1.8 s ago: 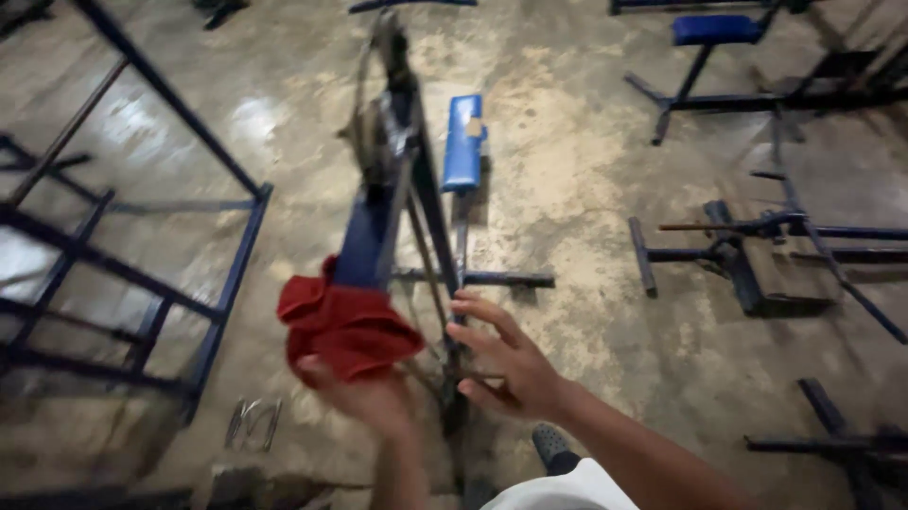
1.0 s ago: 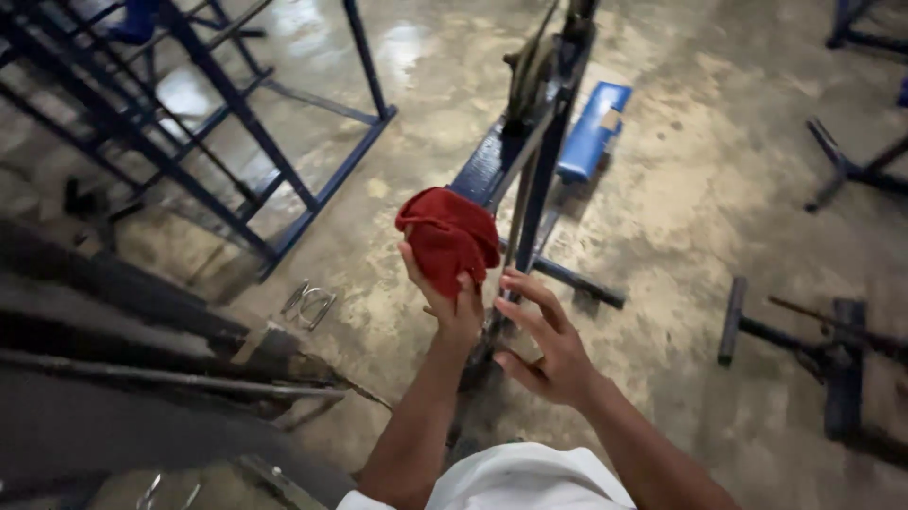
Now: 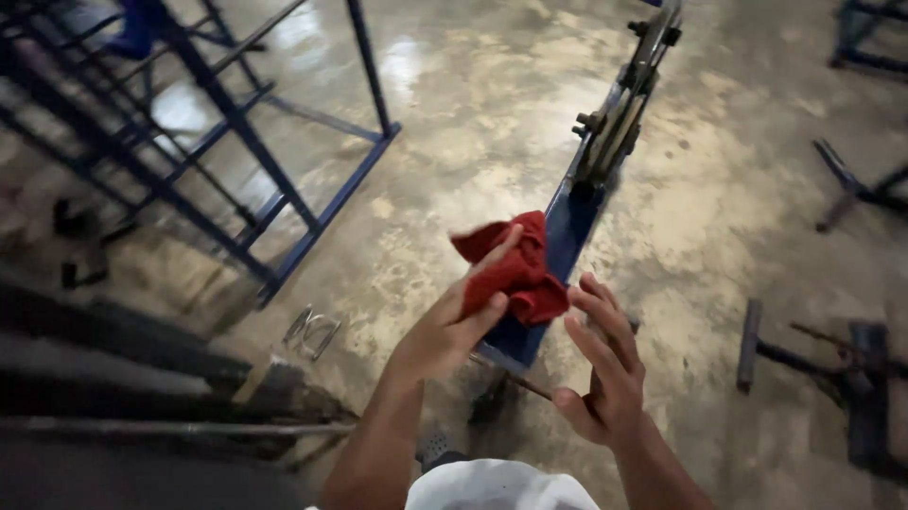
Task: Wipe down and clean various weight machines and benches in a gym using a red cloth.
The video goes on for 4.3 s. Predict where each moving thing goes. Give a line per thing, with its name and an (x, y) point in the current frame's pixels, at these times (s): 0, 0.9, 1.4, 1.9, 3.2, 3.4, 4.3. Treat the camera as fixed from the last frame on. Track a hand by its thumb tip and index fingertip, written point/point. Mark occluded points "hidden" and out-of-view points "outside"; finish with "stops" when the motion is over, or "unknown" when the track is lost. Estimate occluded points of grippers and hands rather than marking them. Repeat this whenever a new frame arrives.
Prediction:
red cloth: (514, 269) (518, 285) (583, 221) (566, 212) (599, 172) (604, 194) (601, 161)
left hand: (509, 295)/(518, 233) (461, 252)/(538, 262) (565, 204)/(595, 179) (584, 234)/(588, 163) (607, 179)/(624, 138) (594, 199)/(611, 169) (608, 160)/(623, 151)
right hand: (561, 386)/(567, 315) (519, 380)/(539, 323) (445, 323)/(483, 288) (477, 320)/(525, 302) (484, 320)/(520, 305) (480, 315)/(514, 298) (478, 318)/(508, 304)

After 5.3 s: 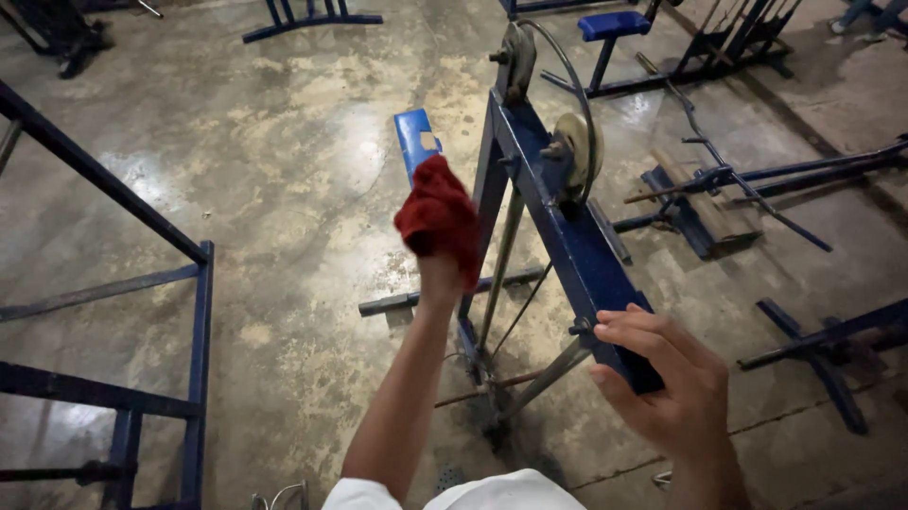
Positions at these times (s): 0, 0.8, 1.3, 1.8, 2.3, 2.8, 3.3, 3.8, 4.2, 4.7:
red cloth: (440, 220) (764, 296) (585, 273) (569, 228) (535, 214) (519, 204) (541, 227) (527, 189) (534, 210) (512, 210)
left hand: (444, 206)/(457, 202) (764, 305)/(789, 229) (702, 372)/(682, 298) (701, 364)/(690, 332) (665, 385)/(644, 363) (667, 416)/(641, 384) (668, 402)/(634, 364) (702, 373)/(654, 321) (702, 365)/(652, 320) (704, 362)/(651, 315)
right hand: (589, 360)/(604, 329) (860, 314)/(775, 245) (612, 301)/(567, 279) (557, 265)/(542, 226) (543, 232)/(504, 223) (526, 219)/(501, 217) (526, 281)/(524, 232) (511, 171)/(480, 175) (507, 209)/(487, 197) (496, 256)/(486, 265)

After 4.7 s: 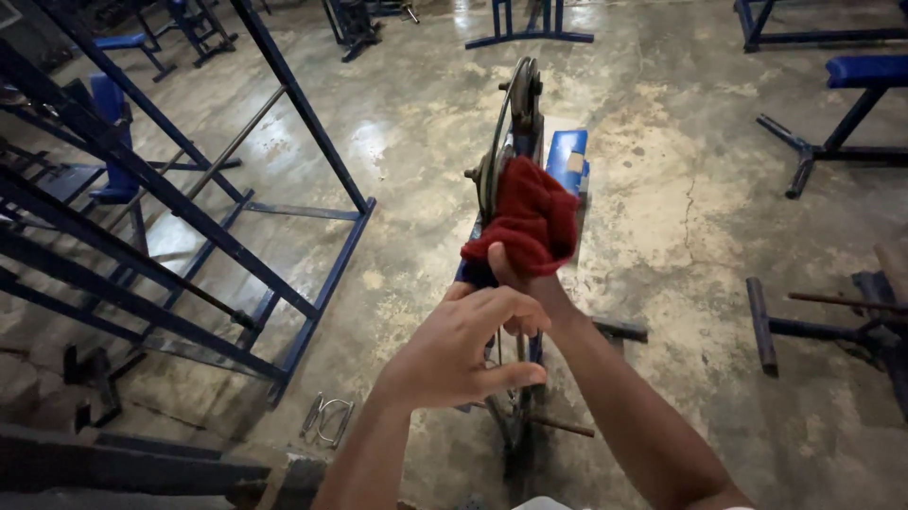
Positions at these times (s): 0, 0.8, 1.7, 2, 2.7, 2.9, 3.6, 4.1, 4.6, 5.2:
red cloth: (528, 218) (533, 173) (525, 207) (516, 178) (518, 165) (522, 209) (528, 269) (535, 202) (540, 205) (542, 189)
left hand: (546, 376)/(538, 324) (536, 337)/(524, 303) (524, 338)/(515, 301) (529, 343)/(515, 304) (533, 351)/(524, 306) (534, 358)/(525, 314) (517, 341)/(508, 303) (534, 363)/(522, 318) (522, 325)/(509, 289) (528, 321)/(515, 286)
right hand: (496, 251)/(492, 259) (505, 180)/(497, 190) (505, 229)/(502, 216) (505, 199)/(499, 176) (502, 173)/(492, 174) (500, 249)/(491, 246) (518, 296)/(506, 298) (513, 225)/(510, 212) (526, 218)/(513, 201) (529, 196)/(513, 214)

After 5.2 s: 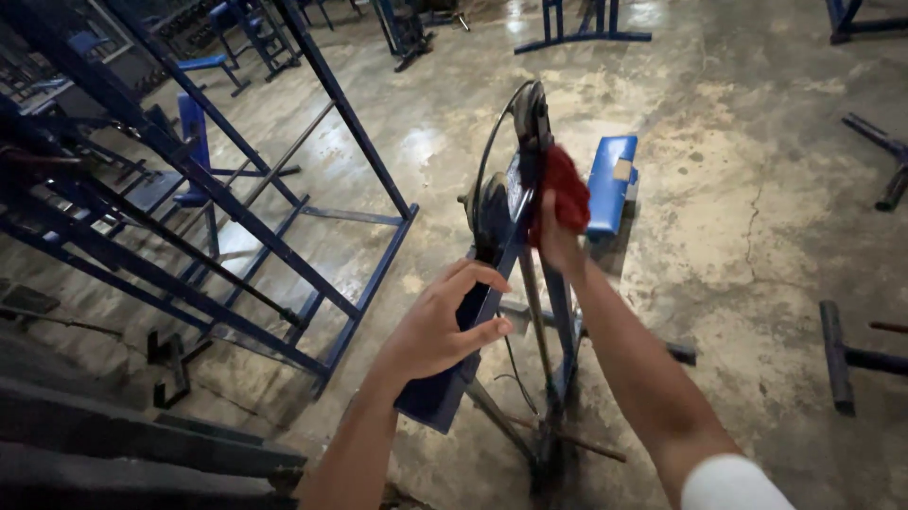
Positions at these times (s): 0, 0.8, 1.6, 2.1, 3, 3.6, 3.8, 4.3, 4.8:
red cloth: (562, 191) (550, 164) (532, 264) (569, 297) (483, 271) (514, 262) (512, 259) (486, 275) (477, 263)
left hand: (510, 324)/(502, 290) (493, 314)/(485, 284) (455, 288)/(450, 268) (475, 326)/(486, 270) (408, 290)/(401, 265) (448, 300)/(441, 272) (430, 296)/(428, 264) (392, 278)/(388, 265) (375, 281)/(368, 273)
right hand: (547, 199)/(534, 216) (538, 167)/(518, 163) (518, 292)/(513, 269) (628, 285)/(596, 261) (490, 284)/(492, 240) (564, 214)/(557, 177) (567, 203)/(549, 167) (549, 214)/(547, 178) (581, 192)/(566, 167)

